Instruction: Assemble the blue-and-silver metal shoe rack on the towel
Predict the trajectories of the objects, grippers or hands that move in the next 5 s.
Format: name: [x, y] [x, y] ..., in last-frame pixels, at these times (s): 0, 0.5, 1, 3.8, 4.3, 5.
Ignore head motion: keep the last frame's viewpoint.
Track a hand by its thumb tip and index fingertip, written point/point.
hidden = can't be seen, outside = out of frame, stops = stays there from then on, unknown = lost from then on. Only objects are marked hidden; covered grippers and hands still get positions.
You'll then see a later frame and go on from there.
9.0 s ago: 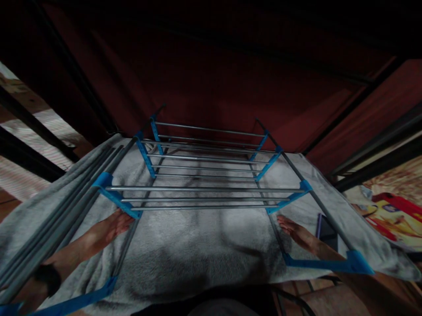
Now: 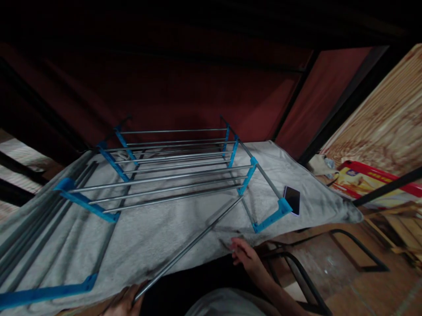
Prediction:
silver metal rod: hidden [189, 241] [189, 228] [181, 204] [181, 204] [184, 209]
right hand: [236, 248]/[233, 244] [224, 206]/[222, 206] [223, 203]/[222, 204] [240, 197]/[241, 189] [239, 198]/[241, 189] [224, 217]/[224, 204]

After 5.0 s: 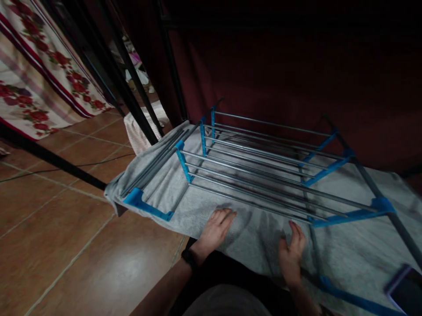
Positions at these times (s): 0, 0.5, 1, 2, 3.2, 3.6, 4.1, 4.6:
blue-and-silver shoe rack: [257, 171] [251, 170] stops
left hand: [229, 224]/[236, 215] [143, 209]/[145, 206] [190, 183]/[195, 178] [189, 178]/[191, 179] [190, 183]/[191, 182] stops
right hand: [282, 237]/[287, 223] [212, 201]/[203, 192] [194, 188]/[192, 180] [194, 185]/[189, 181] [195, 185]/[194, 183] stops

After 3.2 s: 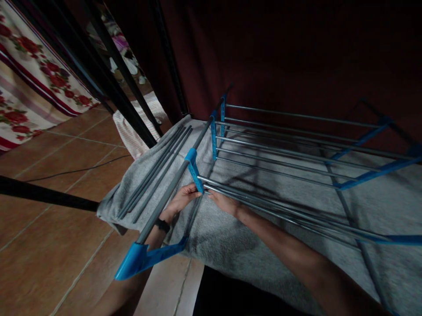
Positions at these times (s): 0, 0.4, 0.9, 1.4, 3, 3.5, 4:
silver metal rod: [276, 216] [275, 215] [275, 216] [276, 217] [268, 214] [262, 219] [263, 212]
left hand: [203, 195]/[203, 193] [203, 195]/[203, 193] [203, 195]/[204, 192] [203, 196]/[204, 193] [206, 196]/[205, 195] [186, 206]/[186, 199] [177, 221]/[177, 214]
right hand: [208, 196]/[206, 192] [208, 197]/[206, 193] [208, 198]/[205, 195] [209, 198]/[205, 195] [210, 205]/[203, 195] [206, 227]/[199, 217] [222, 245]/[211, 243]

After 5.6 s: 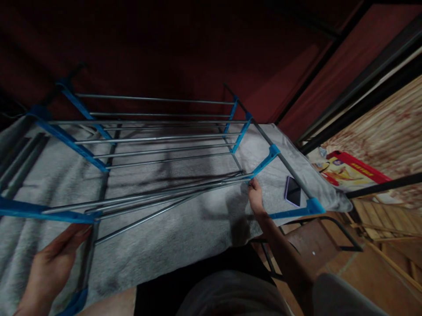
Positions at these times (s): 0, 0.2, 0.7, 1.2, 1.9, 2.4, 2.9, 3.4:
silver metal rod: [181, 202] [181, 202] [181, 202] [181, 202] [182, 203] [181, 217] [184, 223] [182, 221]

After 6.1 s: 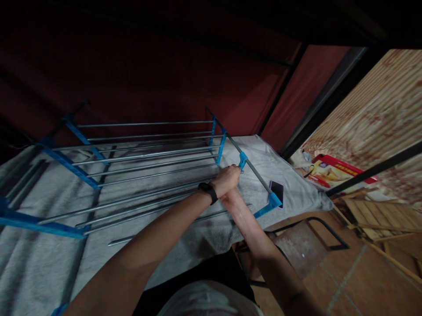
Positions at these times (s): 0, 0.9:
right hand: [221, 179]/[220, 177] [268, 171]/[264, 166]

